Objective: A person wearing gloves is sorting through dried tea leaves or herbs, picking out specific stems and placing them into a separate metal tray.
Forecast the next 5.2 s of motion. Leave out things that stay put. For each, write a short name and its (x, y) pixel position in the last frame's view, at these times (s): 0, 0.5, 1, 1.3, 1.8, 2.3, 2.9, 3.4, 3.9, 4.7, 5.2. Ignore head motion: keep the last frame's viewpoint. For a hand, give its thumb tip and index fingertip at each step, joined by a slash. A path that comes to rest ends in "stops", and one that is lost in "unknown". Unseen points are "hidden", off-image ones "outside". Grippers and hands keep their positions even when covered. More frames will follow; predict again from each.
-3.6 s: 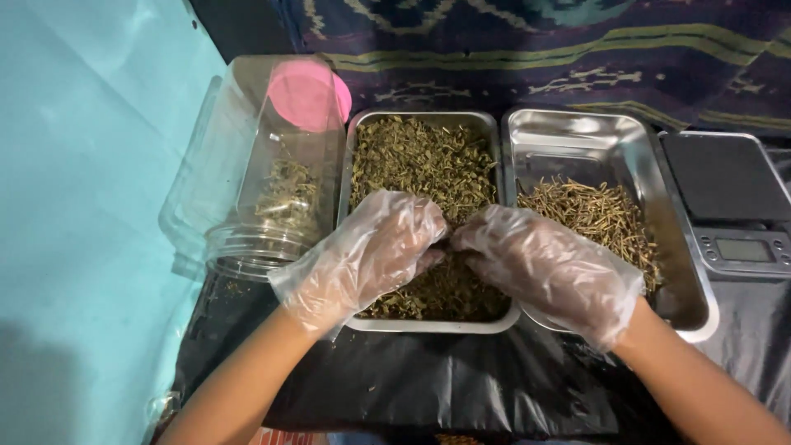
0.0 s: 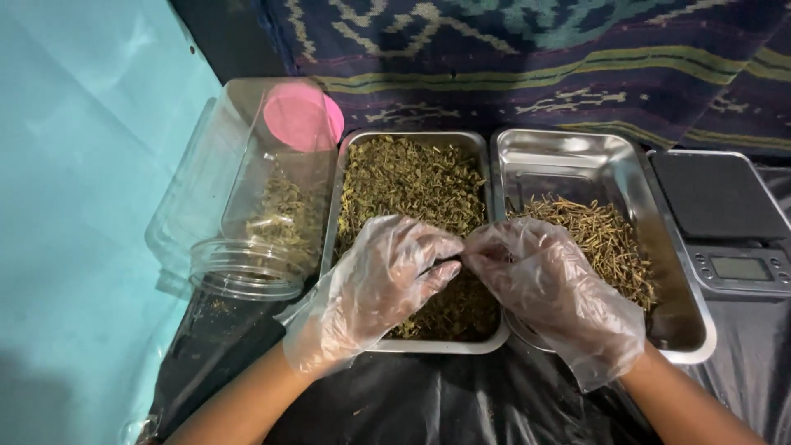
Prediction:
thin dried stem: hidden hidden hidden hidden hidden hidden hidden hidden (472, 272) (463, 259) (465, 260)
left hand: (448, 259)/(457, 241) (443, 249)/(445, 245) (441, 242)/(441, 215) (427, 235)/(434, 207) (435, 228)/(441, 211) (429, 226)/(433, 212) (433, 239)/(439, 232) (430, 239)/(440, 234) (462, 276)/(466, 249) (446, 249)/(438, 256) (445, 256)/(440, 264)
right hand: (534, 233)/(507, 226) (486, 257)/(474, 237) (590, 204)/(576, 197) (543, 234)/(534, 221) (505, 265)/(486, 253) (464, 295)/(470, 266) (476, 278)/(472, 269) (465, 290)/(471, 292) (474, 289)/(479, 281) (476, 279)/(467, 257) (491, 251)/(478, 258)

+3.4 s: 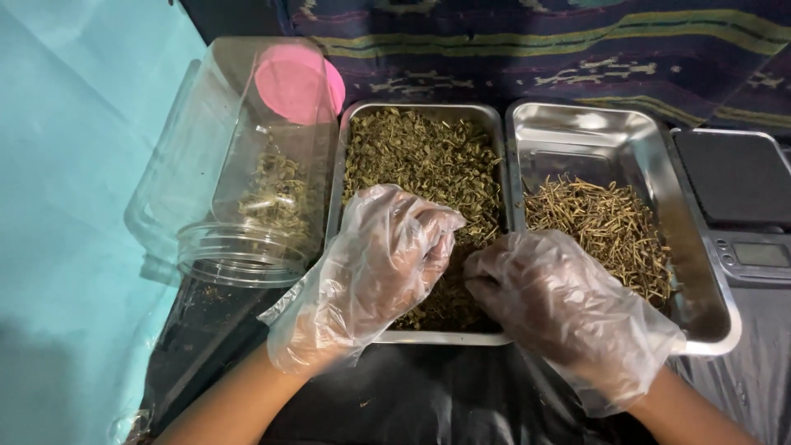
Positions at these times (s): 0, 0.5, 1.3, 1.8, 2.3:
left hand: (441, 224)/(453, 219) (474, 264)/(480, 236) (458, 235)/(450, 244) (458, 243)/(454, 253) (443, 223)/(442, 205)
right hand: (474, 278)/(479, 279) (480, 275)/(486, 267) (487, 267)/(478, 244) (505, 237)/(489, 244) (622, 241)/(626, 222)

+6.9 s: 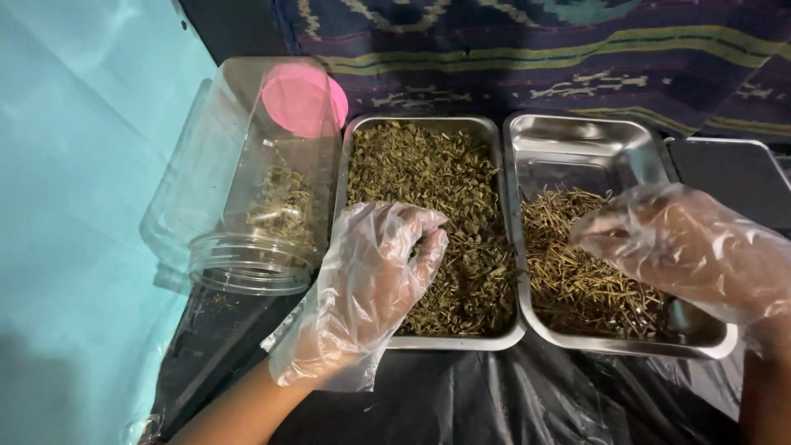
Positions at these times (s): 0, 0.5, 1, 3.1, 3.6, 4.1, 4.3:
left hand: (435, 226)/(438, 218) (437, 230)/(439, 221) (451, 241)/(452, 231) (434, 221)/(442, 209) (426, 213)/(435, 198) stops
right hand: (614, 229)/(594, 217) (562, 202)/(490, 223) (486, 243)/(477, 232) (505, 282)/(488, 240) (456, 249)/(435, 224) (451, 309)/(434, 247) (459, 270)/(444, 248)

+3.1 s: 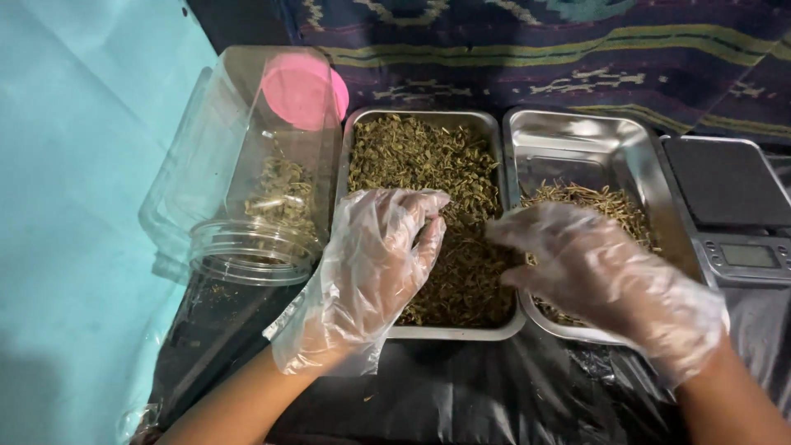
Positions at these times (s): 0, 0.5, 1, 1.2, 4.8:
left hand: (433, 213)/(442, 201) (425, 206)/(435, 191) (419, 204)/(430, 188) (420, 206)/(430, 190) (461, 238)/(451, 219)
right hand: (502, 276)/(485, 234) (453, 242)/(433, 217) (449, 302)/(431, 241) (457, 263)/(441, 241) (521, 238)/(526, 230)

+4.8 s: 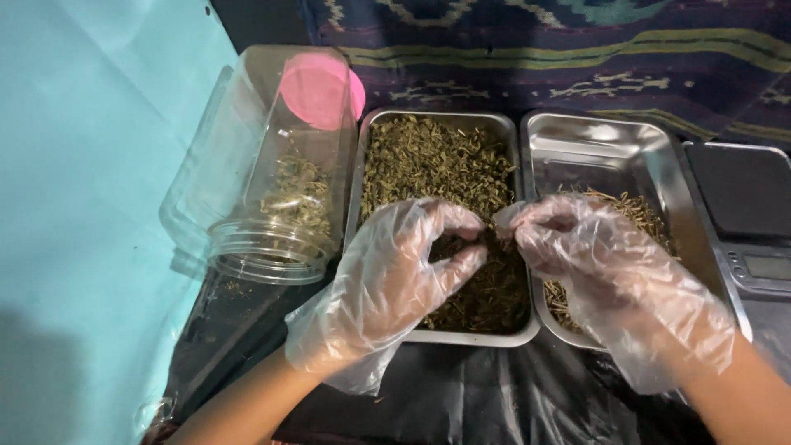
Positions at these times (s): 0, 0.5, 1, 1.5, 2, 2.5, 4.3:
thin dried stem: (491, 229) (491, 253) (535, 241) hidden hidden hidden hidden
left hand: (479, 246)/(469, 226) (484, 257)/(479, 254) (481, 242)/(472, 238) (462, 240)/(466, 215) (460, 253)/(462, 219) (461, 248)/(465, 217) (363, 328)/(365, 313)
right hand: (537, 247)/(543, 238) (513, 249)/(507, 240) (544, 245)/(543, 237) (647, 201)/(653, 186) (529, 226)/(498, 217) (496, 236)/(493, 231) (596, 224)/(566, 215)

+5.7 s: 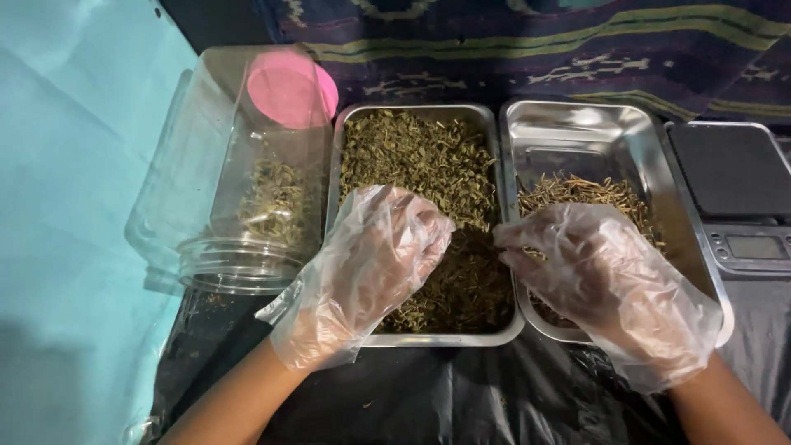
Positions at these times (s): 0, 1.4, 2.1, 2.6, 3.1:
left hand: (430, 231)/(434, 232) (435, 239)/(435, 236) (476, 287)/(499, 255) (481, 258)/(479, 250) (469, 247)/(465, 242)
right hand: (579, 250)/(555, 236) (576, 237)/(503, 246) (494, 279)/(491, 266) (554, 220)/(510, 266) (563, 264)/(506, 227)

